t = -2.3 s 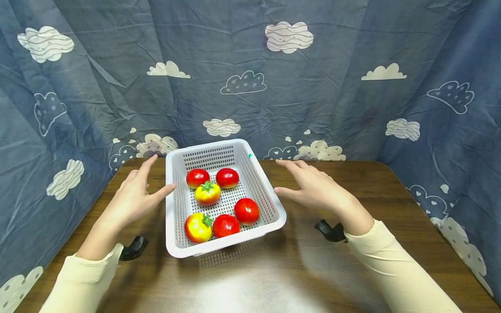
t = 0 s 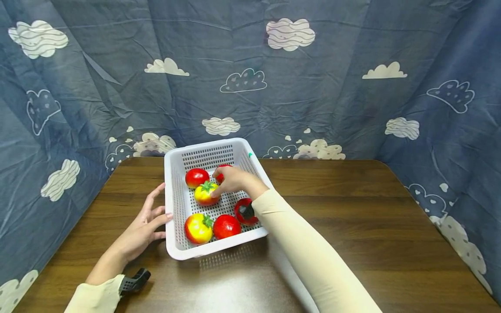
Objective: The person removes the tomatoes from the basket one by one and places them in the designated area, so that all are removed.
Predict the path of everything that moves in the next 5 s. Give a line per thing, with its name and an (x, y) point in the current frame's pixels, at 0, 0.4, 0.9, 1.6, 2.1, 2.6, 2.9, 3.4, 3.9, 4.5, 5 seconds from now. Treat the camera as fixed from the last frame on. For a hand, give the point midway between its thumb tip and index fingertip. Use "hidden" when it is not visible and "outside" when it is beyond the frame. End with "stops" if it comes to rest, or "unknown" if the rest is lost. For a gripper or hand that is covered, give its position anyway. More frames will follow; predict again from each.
yellow and red tomato with green stem: (207, 194) (207, 194) (206, 193) (204, 194) (204, 194) (207, 187) (214, 180) (227, 173) (238, 168) (253, 165) (268, 163)
right hand: (220, 185) (217, 189) (216, 190) (213, 191) (214, 193) (217, 185) (223, 178) (236, 170) (246, 167) (261, 164) (277, 163)

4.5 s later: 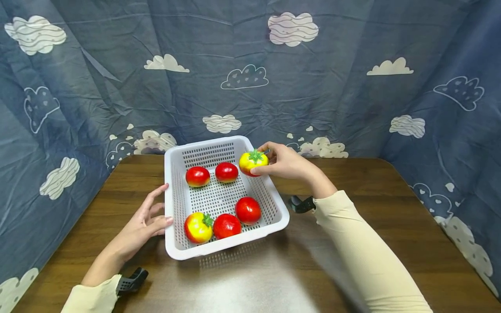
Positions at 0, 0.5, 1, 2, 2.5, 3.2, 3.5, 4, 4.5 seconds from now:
yellow and red tomato with green stem: (254, 163) (269, 162) (283, 165) (301, 176) stops
right hand: (262, 163) (279, 162) (292, 164) (309, 174) (309, 175) (310, 177) (311, 177) (312, 177) (316, 171)

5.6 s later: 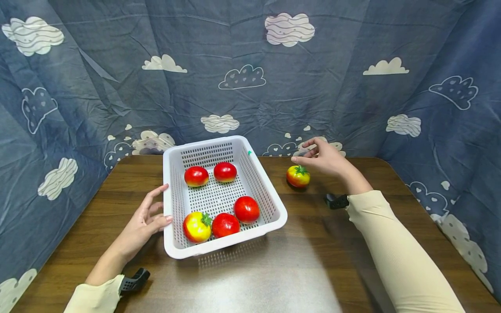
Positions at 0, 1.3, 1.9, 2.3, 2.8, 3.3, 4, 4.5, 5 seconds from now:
right hand: (304, 153) (255, 158) (226, 175) (212, 191) (201, 201) (200, 213) (208, 223) stops

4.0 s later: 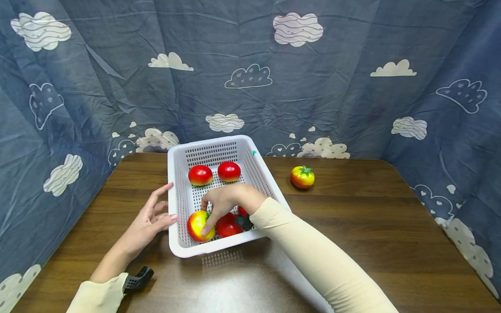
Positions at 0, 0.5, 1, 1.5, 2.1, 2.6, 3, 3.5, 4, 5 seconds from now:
yellow and red tomato with green stem: (201, 226) (201, 225) (201, 224) (201, 222) (203, 215) (207, 208) (211, 204) (219, 198) (222, 196) (242, 184)
right hand: (212, 222) (210, 222) (209, 224) (208, 221) (210, 213) (215, 206) (218, 203) (225, 197) (228, 197) (247, 183)

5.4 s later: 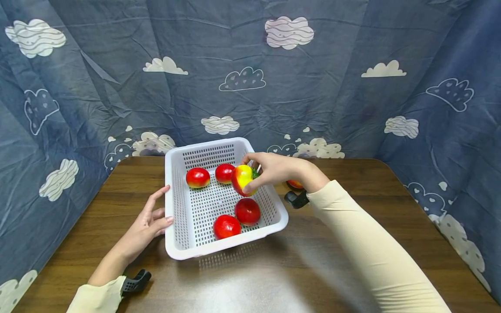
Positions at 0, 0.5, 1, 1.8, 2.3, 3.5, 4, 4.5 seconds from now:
yellow and red tomato with green stem: (246, 181) (255, 178) (260, 177) (268, 173) (276, 173) (314, 173) (328, 178) (328, 181)
right hand: (251, 179) (260, 176) (266, 176) (273, 172) (281, 171) (318, 171) (334, 176) (333, 179)

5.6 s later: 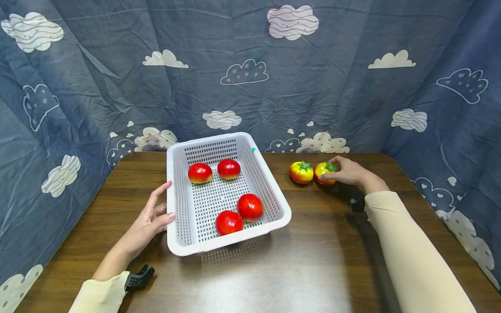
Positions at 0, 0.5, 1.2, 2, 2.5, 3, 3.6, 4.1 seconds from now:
right hand: (332, 170) (333, 169) (336, 164) (324, 147) (291, 150) (259, 168) (243, 189) (243, 200)

